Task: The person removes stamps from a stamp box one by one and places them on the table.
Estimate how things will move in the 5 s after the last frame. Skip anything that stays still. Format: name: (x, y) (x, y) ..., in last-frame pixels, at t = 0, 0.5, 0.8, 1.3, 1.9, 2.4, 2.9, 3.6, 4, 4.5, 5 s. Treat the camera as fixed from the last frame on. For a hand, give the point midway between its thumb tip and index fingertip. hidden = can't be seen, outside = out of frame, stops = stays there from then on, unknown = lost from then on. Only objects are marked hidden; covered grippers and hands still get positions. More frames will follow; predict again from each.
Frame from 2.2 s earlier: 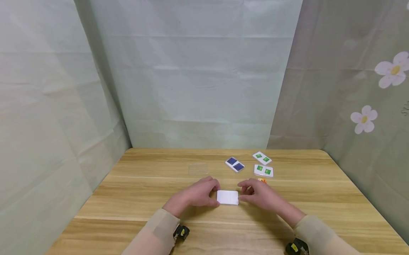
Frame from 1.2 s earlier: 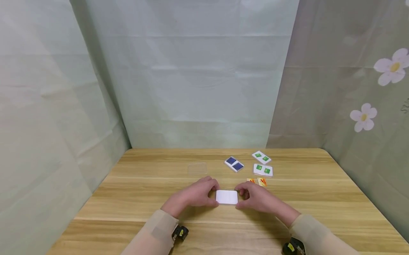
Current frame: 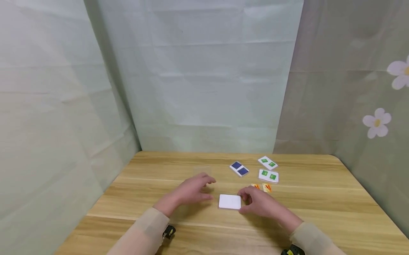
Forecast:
clear plastic lid: (202, 171) (202, 171) (202, 171) (202, 171) (202, 171) (202, 171) (202, 171) (203, 172) (204, 172) (212, 177) (220, 183)
left hand: (207, 191) (194, 175) (187, 171) (184, 170) (181, 171) (184, 171) (190, 171) (192, 170) (193, 172) (201, 175) (209, 181)

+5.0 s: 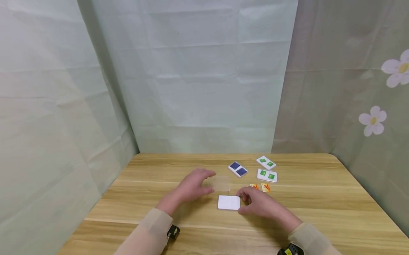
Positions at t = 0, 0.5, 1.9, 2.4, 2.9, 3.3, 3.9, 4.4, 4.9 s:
clear plastic lid: (219, 184) (225, 194) (229, 200) stops
left hand: (208, 182) (213, 192) (217, 202) (218, 203) (218, 204) (218, 203) (219, 203) (218, 203) (217, 206)

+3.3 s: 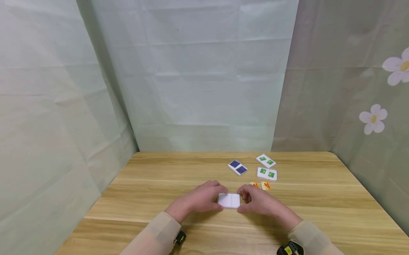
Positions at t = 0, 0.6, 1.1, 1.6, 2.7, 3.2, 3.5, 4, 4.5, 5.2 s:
empty white stamp box: (229, 201) (229, 201) (229, 200) (229, 201) (228, 200) (227, 199) (226, 196) (221, 188) (215, 181) (209, 172)
clear plastic lid: (229, 200) (229, 199) (229, 199) (229, 200) (228, 199) (227, 198) (226, 195) (221, 188) (215, 180) (209, 172)
left hand: (218, 202) (218, 202) (218, 201) (217, 205) (216, 219) (215, 218) (214, 214) (209, 205) (204, 194) (199, 184)
right hand: (230, 204) (231, 204) (231, 202) (232, 205) (231, 218) (230, 218) (228, 214) (222, 205) (214, 195) (207, 184)

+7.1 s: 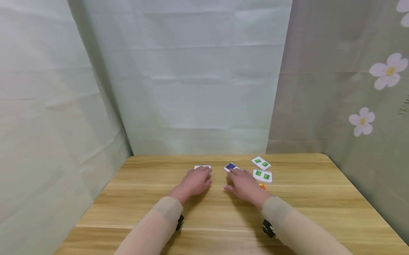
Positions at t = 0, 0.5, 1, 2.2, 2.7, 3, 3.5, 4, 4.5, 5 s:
white box with blue stamps: (232, 168) (233, 170) (234, 170) (233, 172) (231, 174) (230, 176) (228, 181) (226, 186) (225, 191) (224, 196)
clear plastic lid: (232, 167) (233, 169) (234, 170) (233, 171) (231, 173) (230, 176) (228, 180) (226, 185) (225, 190) (224, 195)
left hand: (205, 176) (215, 175) (221, 174) (220, 176) (218, 180) (217, 183) (216, 190) (215, 198) (214, 208) (214, 217)
right hand: (219, 181) (228, 180) (230, 179) (229, 182) (228, 184) (228, 186) (227, 191) (226, 195) (226, 199) (226, 203)

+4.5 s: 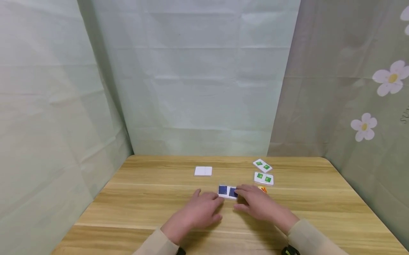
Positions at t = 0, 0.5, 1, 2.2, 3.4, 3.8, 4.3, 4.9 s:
white box with blue stamps: (228, 192) (227, 197) (226, 200) (227, 202) stops
clear plastic lid: (228, 191) (227, 197) (226, 200) stops
left hand: (216, 210) (216, 218) (215, 222) (216, 202) stops

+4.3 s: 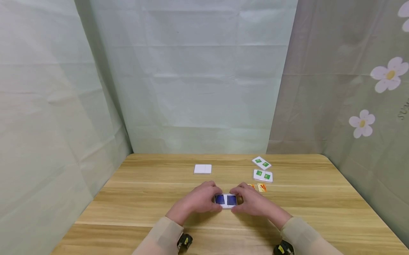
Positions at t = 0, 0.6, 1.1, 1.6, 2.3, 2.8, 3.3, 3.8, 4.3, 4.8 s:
clear plastic lid: (226, 200) (226, 200) (225, 199) (224, 196) (210, 186) (205, 184) stops
left hand: (215, 204) (214, 201) (214, 201) (212, 196) (198, 186) (194, 184) (192, 184) (192, 184) (194, 183) (202, 184)

